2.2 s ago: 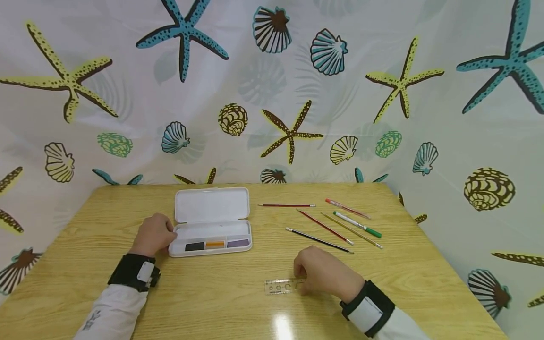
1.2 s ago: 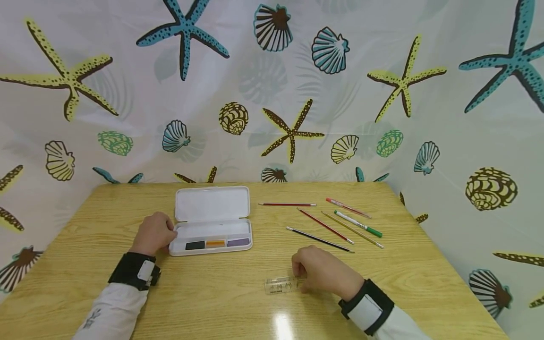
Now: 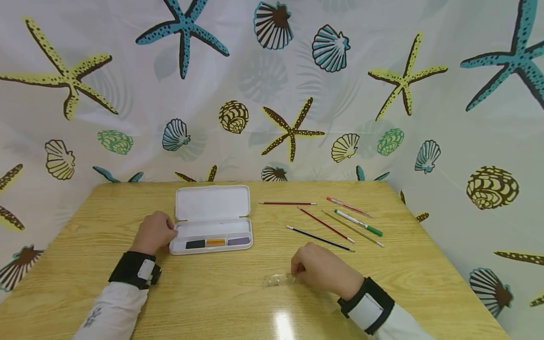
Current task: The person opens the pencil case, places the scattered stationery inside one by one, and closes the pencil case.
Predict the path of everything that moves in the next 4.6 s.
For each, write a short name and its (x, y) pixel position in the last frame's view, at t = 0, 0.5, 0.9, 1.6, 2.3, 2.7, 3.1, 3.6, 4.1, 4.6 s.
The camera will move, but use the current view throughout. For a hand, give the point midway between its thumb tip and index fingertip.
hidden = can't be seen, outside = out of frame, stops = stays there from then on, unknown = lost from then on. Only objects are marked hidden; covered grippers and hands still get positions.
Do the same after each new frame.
clear plastic ruler: (293, 279) (285, 264) (260, 250) (221, 220) (211, 220) (209, 225) (208, 226) (208, 227) (210, 229) (211, 230)
right hand: (295, 272) (287, 259) (265, 243) (228, 216) (218, 215) (217, 218) (217, 218) (217, 222) stops

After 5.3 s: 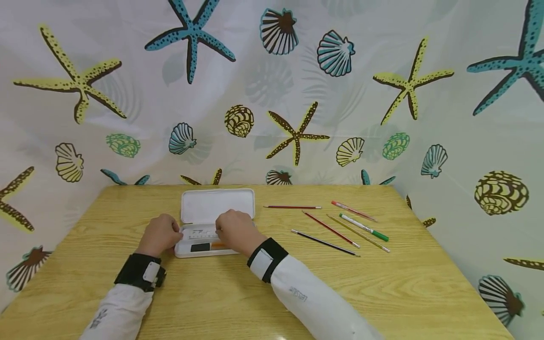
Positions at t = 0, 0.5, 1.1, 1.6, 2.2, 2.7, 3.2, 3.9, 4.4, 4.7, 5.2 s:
dark blue pencil: (326, 243) (326, 243) (326, 243) (326, 243) (326, 243) (326, 243) (324, 243) (323, 243) (324, 242) (323, 239) (317, 232)
right hand: (223, 229) (237, 223) (271, 219) (305, 210) (318, 224) (315, 235) (315, 237) (317, 236) (318, 235) (316, 232) (309, 224)

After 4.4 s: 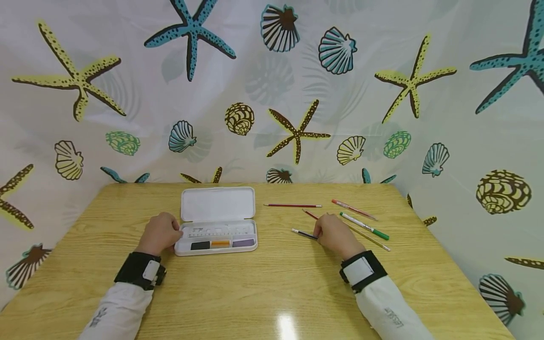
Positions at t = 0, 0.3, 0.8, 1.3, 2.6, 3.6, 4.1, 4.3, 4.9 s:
dark blue pencil: (325, 241) (324, 238) (317, 230) (300, 223) (230, 219) (214, 226) (215, 225) stops
right hand: (318, 234) (317, 230) (310, 223) (292, 217) (228, 218) (213, 230) (214, 225) stops

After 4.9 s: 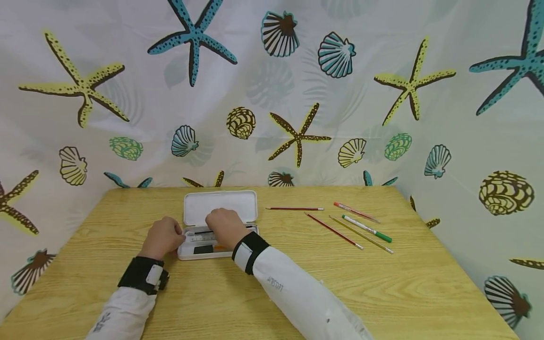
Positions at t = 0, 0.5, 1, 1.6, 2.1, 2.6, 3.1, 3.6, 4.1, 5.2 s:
red pencil: (333, 230) (333, 230) (333, 230) (333, 230) (333, 230) (333, 230) (333, 230) (333, 230) (331, 229) (323, 216)
right hand: (218, 226) (217, 226) (220, 223) (238, 209) (273, 205) (307, 207) (322, 215) (323, 220) (324, 222) (317, 210)

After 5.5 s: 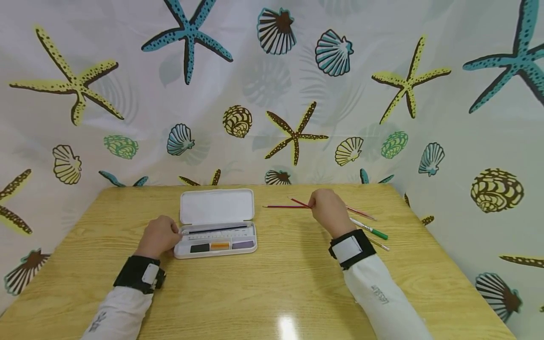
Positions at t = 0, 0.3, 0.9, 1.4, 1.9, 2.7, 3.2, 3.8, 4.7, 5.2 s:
red pencil: (318, 211) (310, 206) (280, 203) (253, 214) (233, 220) (216, 228) (217, 231) stops
right hand: (312, 205) (303, 200) (274, 199) (248, 210) (230, 220) (212, 225) (215, 229) (216, 229) (230, 215) (262, 203)

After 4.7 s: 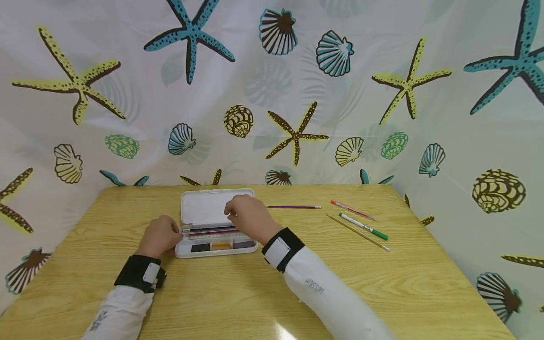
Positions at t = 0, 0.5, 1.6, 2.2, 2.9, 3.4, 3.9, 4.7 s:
red pencil: (292, 207) (292, 207) (291, 206) (291, 208) (292, 209) (279, 198) (252, 202) (224, 216)
right hand: (232, 214) (264, 202) (284, 204) (286, 205) (285, 205) (272, 197) (247, 200) (220, 215)

